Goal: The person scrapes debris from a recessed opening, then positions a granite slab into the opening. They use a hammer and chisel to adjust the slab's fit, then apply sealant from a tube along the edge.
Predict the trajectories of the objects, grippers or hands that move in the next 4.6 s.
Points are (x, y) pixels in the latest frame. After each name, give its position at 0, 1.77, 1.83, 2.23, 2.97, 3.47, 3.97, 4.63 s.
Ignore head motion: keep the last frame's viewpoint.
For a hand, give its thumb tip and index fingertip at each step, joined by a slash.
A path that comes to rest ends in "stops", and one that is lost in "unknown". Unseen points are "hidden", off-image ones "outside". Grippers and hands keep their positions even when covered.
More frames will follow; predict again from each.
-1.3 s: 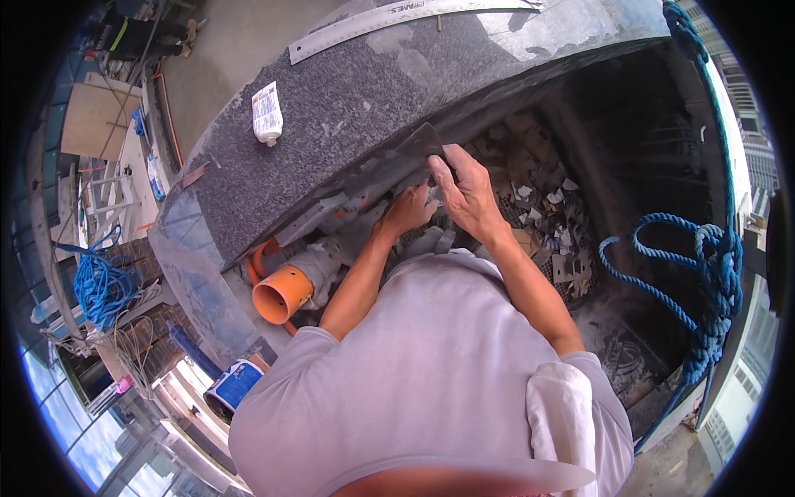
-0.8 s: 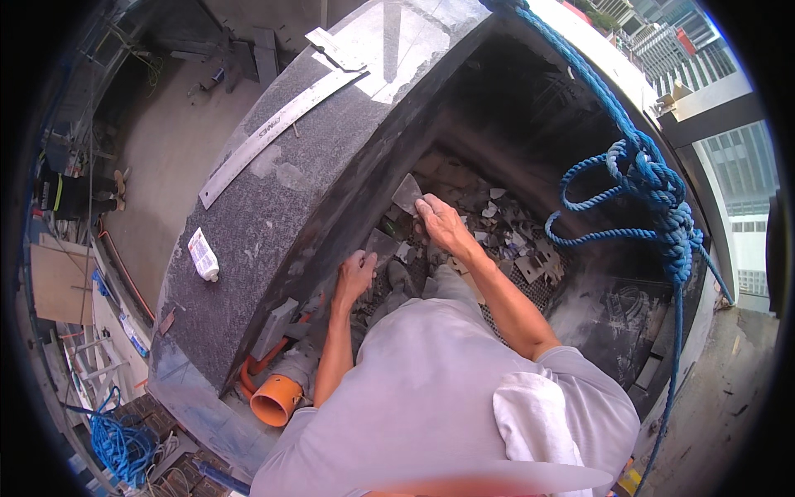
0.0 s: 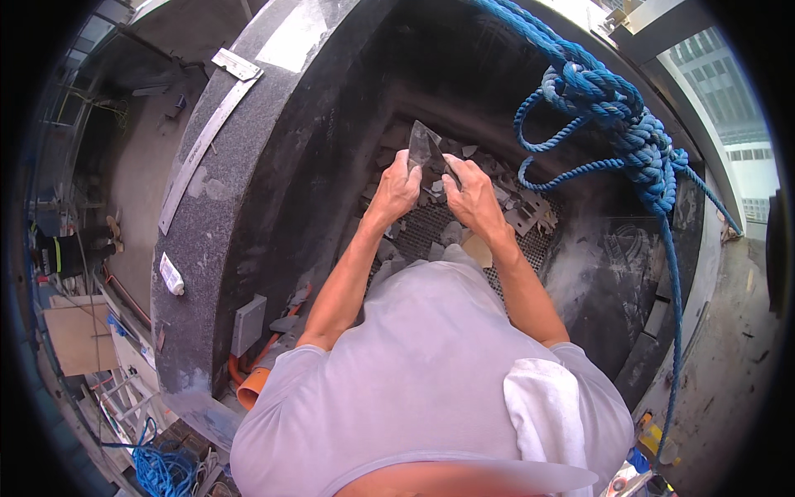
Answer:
wide putty knife with wooden handle: (417, 154) (207, 145) stops
narrow putty knife with orange handle: (445, 166) (282, 51) stops
long metal strip: hidden (237, 8) (237, 8) (237, 8) (220, 15) outside hidden hidden
left hand: (414, 169)/(411, 159) (168, 177)/(163, 171) (161, 183)/(157, 179) (127, 277)/(126, 276) (230, 411)/(230, 411) (144, 332)/(136, 326) (115, 85)/(102, 69) outside
right hand: (451, 175)/(450, 151) (270, 5)/outside (263, 1)/outside outside outside unknown

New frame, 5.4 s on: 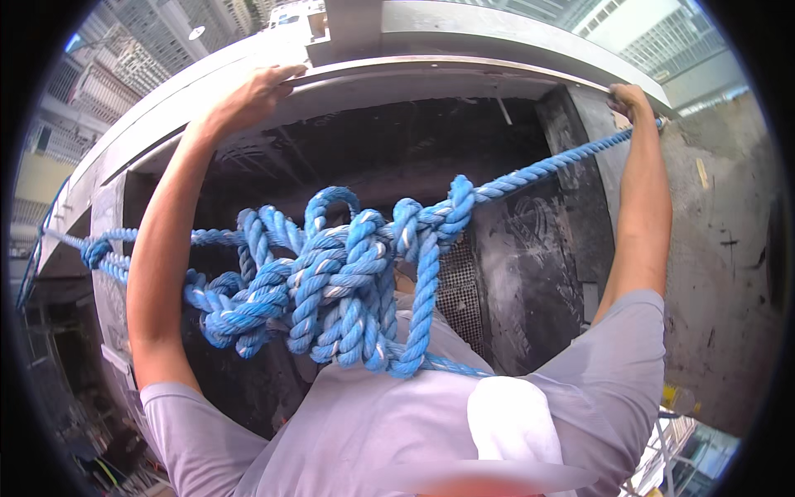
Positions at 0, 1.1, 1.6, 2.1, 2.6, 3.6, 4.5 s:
long metal strip: (429, 62) (413, 69) (414, 59) (294, 7) (145, 90) (177, 93) (115, 151)
left hand: (297, 83)/(312, 64) (319, 85)/(332, 70) (316, 77)/(330, 67) (195, 49)/(220, 26) (124, 117)/(135, 97) (55, 347)/(50, 332) (80, 380)/(73, 365)
right hand: (620, 92)/(620, 95) (627, 108)/(625, 113) (626, 100)/(624, 106) (640, 73)/(633, 70) (469, 14)/outside (262, 61)/(265, 52) (172, 116)/(149, 133)

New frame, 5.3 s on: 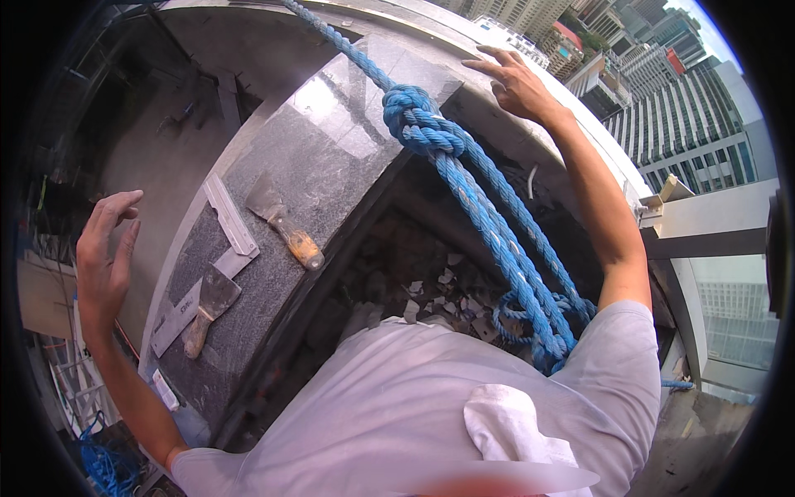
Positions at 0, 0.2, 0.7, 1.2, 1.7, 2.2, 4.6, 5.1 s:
left hand: (125, 231)/(130, 200) (132, 219)/(135, 191) (122, 356)/(115, 340) (234, 405)/(219, 393) (282, 464)/(267, 458) outside outside outside
right hand: (498, 79)/(464, 59) (531, 69)/(528, 53) (556, 43)/(555, 43) outside (111, 82)/(105, 68) (157, 487)/(145, 486) outside outside

